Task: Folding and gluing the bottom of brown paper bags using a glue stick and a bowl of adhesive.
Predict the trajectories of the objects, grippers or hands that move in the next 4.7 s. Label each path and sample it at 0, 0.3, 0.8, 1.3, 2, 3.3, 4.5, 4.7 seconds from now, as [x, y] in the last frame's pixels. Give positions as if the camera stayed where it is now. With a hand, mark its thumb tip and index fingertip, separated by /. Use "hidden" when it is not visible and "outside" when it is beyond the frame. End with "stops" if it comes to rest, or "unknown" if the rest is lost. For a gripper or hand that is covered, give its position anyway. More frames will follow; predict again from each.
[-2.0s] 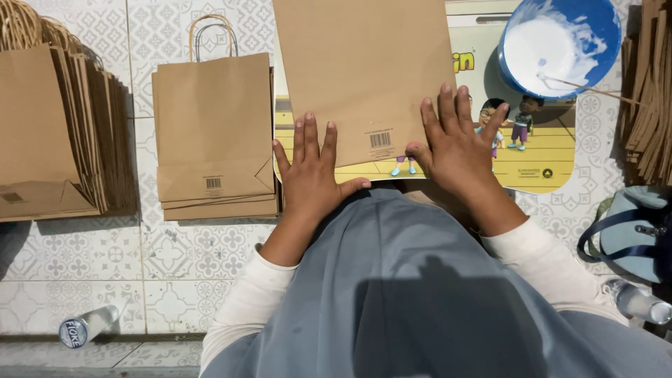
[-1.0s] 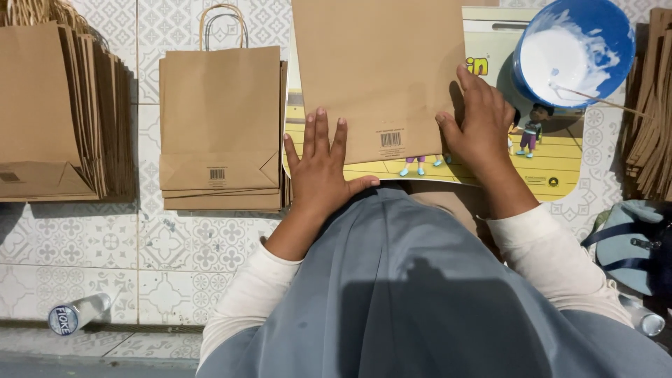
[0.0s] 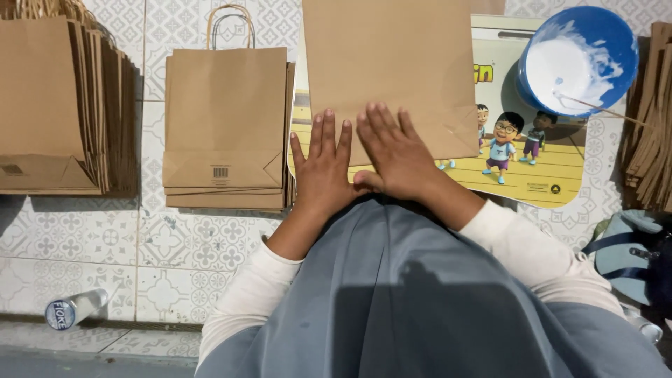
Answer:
left hand: [371, 183]/[346, 123] [355, 175]/[341, 122] [375, 193]/[337, 123] [377, 192]/[331, 121] [332, 155]/[293, 105] [325, 150]/[315, 115] [348, 171]/[290, 127] [367, 149]/[331, 102]
right hand: [352, 184]/[360, 118] [324, 198]/[330, 122] [396, 159]/[429, 97] [401, 164]/[427, 100] [431, 157]/[441, 94] [409, 165]/[426, 102] [408, 167]/[426, 103] [412, 160]/[436, 95]

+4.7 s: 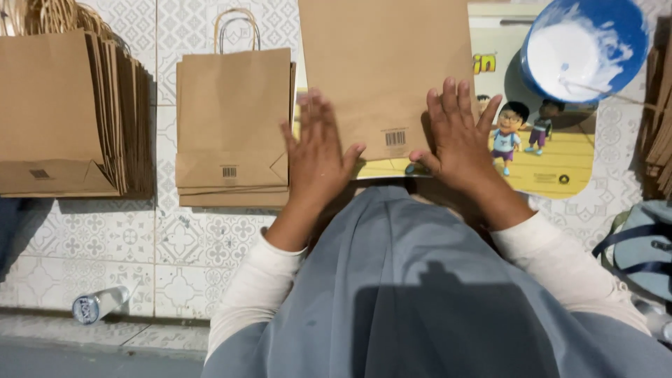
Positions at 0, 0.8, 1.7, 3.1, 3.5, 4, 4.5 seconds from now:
brown paper bag: [385, 65] [390, 63] [388, 60] [398, 63] [396, 63] [393, 62] [397, 74]
left hand: [363, 146]/[325, 101] [375, 103]/[350, 64] [369, 101]/[339, 66] [425, 164]/[436, 131] [424, 165]/[432, 126] [371, 126]/[361, 96] [305, 90]/[291, 82]
right hand: [407, 156]/[431, 90] [411, 121]/[423, 53] [444, 112]/[432, 44] [470, 175]/[484, 99] [468, 194]/[487, 117] [505, 135]/[519, 100] [502, 97]/[510, 75]

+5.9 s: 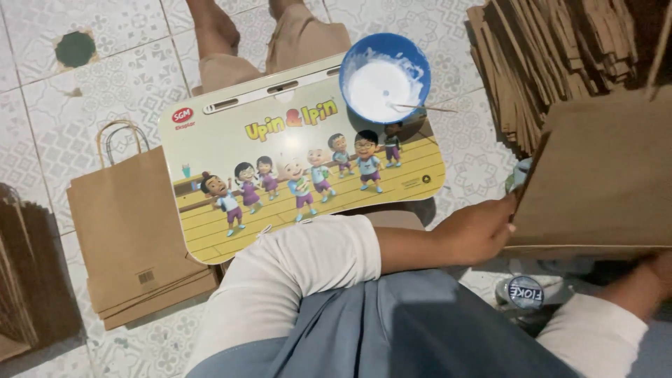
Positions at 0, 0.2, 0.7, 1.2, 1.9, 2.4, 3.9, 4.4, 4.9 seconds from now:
brown paper bag: [601, 173] [583, 172] [527, 148] [514, 150] [477, 117] [465, 107] [452, 125] stops
cartoon-printed lap table: [302, 158] [302, 158] [302, 158] [311, 151] [296, 161] [291, 165] [326, 150] [326, 138] [299, 143]
left hand: [505, 229]/[510, 207] [486, 220]/[472, 181] [473, 221]/[464, 199] [208, 177]/[172, 166] [189, 191]/[180, 187] [187, 193]/[177, 188] [201, 206]/[184, 193] [196, 210]/[181, 195] [101, 298]/[84, 307]
right hand: outside [666, 225]/[658, 221] [570, 178]/[581, 175] [567, 174]/[577, 169] [532, 119]/[544, 109] [514, 101]/[517, 100] [454, 124]/[433, 119] [422, 125]/[410, 119] [358, 156]/[353, 157]

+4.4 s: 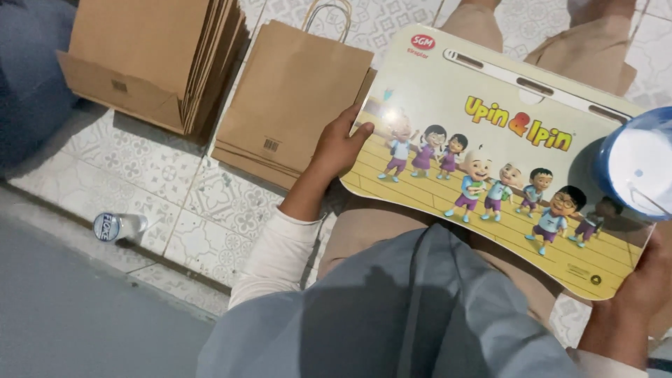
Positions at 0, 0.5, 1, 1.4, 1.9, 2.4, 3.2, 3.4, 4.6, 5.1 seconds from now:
brown paper bag: [294, 100] [289, 101] [291, 100] [280, 93] [277, 93] [248, 115] [471, 98] [474, 91] [471, 111] [468, 114]
cartoon-printed lap table: [509, 158] [482, 143] [565, 169] stops
left hand: [366, 129]/[361, 106] [225, 128]/[209, 124] [227, 127]/[219, 123] [226, 126]/[216, 119] [219, 121]/[215, 119] [169, 150]/[157, 144] [383, 155]/[378, 112] [388, 151]/[384, 112] [392, 149]/[405, 127] [398, 158]/[409, 133]
right hand: [645, 232]/[630, 214] [578, 214]/[576, 212] [312, 197]/[301, 180] [286, 176]/[304, 145] [291, 169]/[315, 143] [278, 160]/[294, 146] [515, 177]/[565, 144] [507, 177]/[540, 150] [488, 217]/[484, 222] [480, 216]/[486, 213]

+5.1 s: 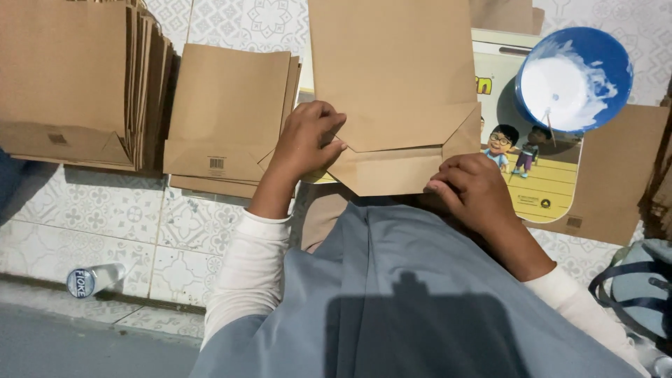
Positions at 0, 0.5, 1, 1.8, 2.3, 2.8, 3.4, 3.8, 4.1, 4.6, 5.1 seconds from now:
thin glue applicator stick: [551, 128] [551, 128] [551, 128] [551, 128] [551, 128] [580, 110] [575, 94] [580, 66] [572, 71] [563, 83] [563, 84]
left hand: [342, 148]/[346, 122] [351, 153]/[353, 130] [353, 152]/[352, 129] [397, 129]/[410, 113] [437, 151]/[432, 111] [434, 158]/[435, 117] stops
right hand: [432, 184]/[438, 180] [441, 158]/[451, 140] [437, 161]/[452, 139] [441, 157]/[455, 130] [519, 169]/[527, 167] [580, 107]/[585, 102] [598, 89]/[605, 89] [596, 60]/[606, 66] [585, 61]/[599, 72] [554, 87]/[569, 85] [556, 88]/[559, 93]

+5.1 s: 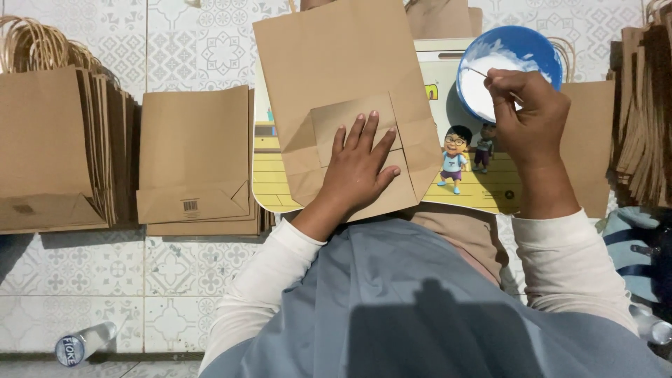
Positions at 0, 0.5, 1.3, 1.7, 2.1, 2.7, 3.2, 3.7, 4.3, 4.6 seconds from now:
thin glue applicator stick: [498, 81] [499, 80] [502, 76] [503, 77] [506, 77] [506, 78] [514, 80] [466, 130] [437, 133] [435, 121]
right hand: [493, 85]/[496, 90] [493, 85]/[500, 84] [502, 78]/[522, 79] [502, 76]/[525, 84] [507, 74]/[528, 83] [508, 76]/[525, 80] [530, 74]/[544, 85] [479, 132]/[490, 137] [431, 134]/[440, 136] [427, 119]/[433, 122]

